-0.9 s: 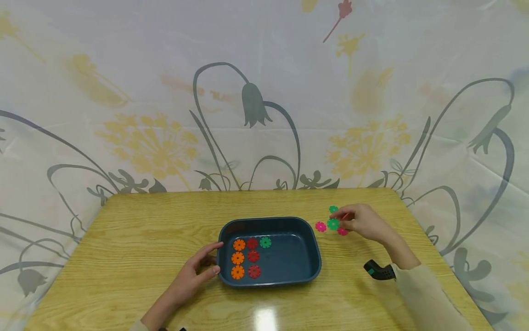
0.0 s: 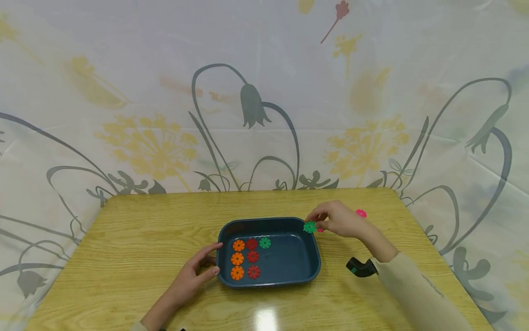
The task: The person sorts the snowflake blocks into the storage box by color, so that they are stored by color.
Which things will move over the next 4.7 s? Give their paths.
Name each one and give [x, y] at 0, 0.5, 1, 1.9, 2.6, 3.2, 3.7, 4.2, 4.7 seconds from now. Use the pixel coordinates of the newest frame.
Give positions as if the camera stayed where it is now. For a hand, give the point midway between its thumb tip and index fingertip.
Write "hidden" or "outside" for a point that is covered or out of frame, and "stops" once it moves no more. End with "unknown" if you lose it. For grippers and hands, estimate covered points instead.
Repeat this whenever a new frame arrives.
green snowflake block: [310, 227] [299, 233] [288, 237] [277, 250] [268, 255] stops
right hand: [312, 224] [300, 230] [289, 234] [278, 243] [272, 249] [272, 248] [271, 249] [271, 250] [273, 245]

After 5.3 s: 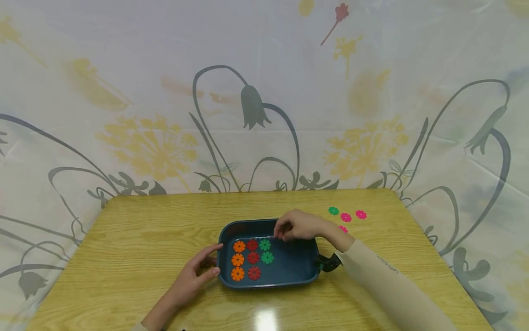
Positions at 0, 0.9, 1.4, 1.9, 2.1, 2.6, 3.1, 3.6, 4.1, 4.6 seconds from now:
right hand: [281, 237] [306, 216] [325, 205] [332, 202] [334, 203] [334, 209] stops

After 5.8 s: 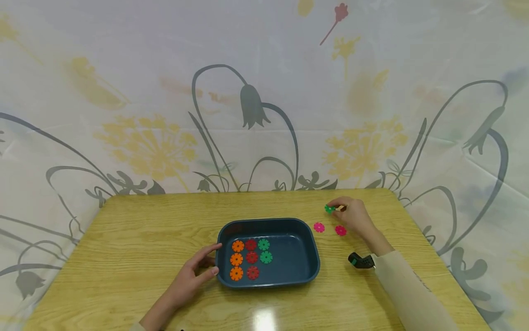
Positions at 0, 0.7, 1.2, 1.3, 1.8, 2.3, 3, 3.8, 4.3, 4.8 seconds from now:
green snowflake block: [330, 209] [318, 202] [308, 207] [306, 209] [295, 222] [284, 234] [271, 244] [269, 267] [267, 272] [266, 272]
right hand: [330, 209] [321, 204] [311, 209] [308, 211] [297, 223] [286, 234] [273, 240] [270, 260] [270, 266] [268, 266]

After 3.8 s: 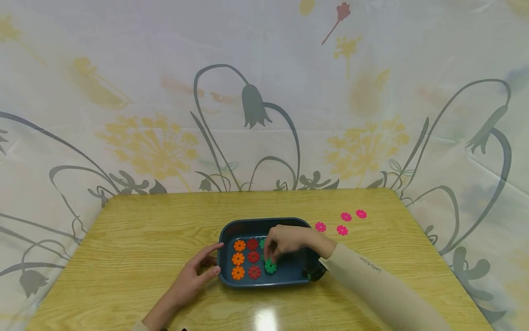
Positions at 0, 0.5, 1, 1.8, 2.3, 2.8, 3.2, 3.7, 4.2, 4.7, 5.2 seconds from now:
right hand: [272, 260] [271, 266] [270, 266] [269, 266] [271, 256] [282, 233] [296, 217] [324, 210] [359, 205] [366, 210] [363, 212]

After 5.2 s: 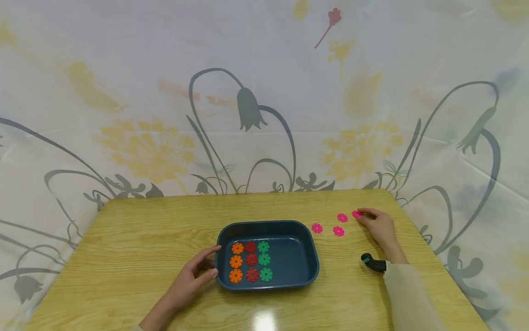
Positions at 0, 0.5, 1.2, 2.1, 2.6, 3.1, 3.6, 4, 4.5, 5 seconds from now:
pink snowflake block: [357, 214] [357, 214] [360, 214] [363, 216] [364, 219] [364, 218] [365, 214] [360, 211] [351, 208] [335, 209]
right hand: [359, 212] [359, 211] [359, 211] [361, 212] [365, 210] [367, 211] [369, 210] [364, 208] [354, 205] [338, 206]

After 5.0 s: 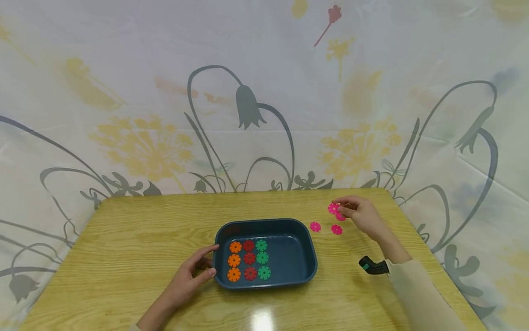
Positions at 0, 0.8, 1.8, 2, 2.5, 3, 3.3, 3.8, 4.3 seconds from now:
pink snowflake block: [334, 208] [302, 218] [281, 229] [279, 232] [275, 237] [272, 243] stops
right hand: [337, 205] [304, 215] [282, 225] [280, 228] [274, 233] [271, 238] [272, 239] [272, 237] [273, 241]

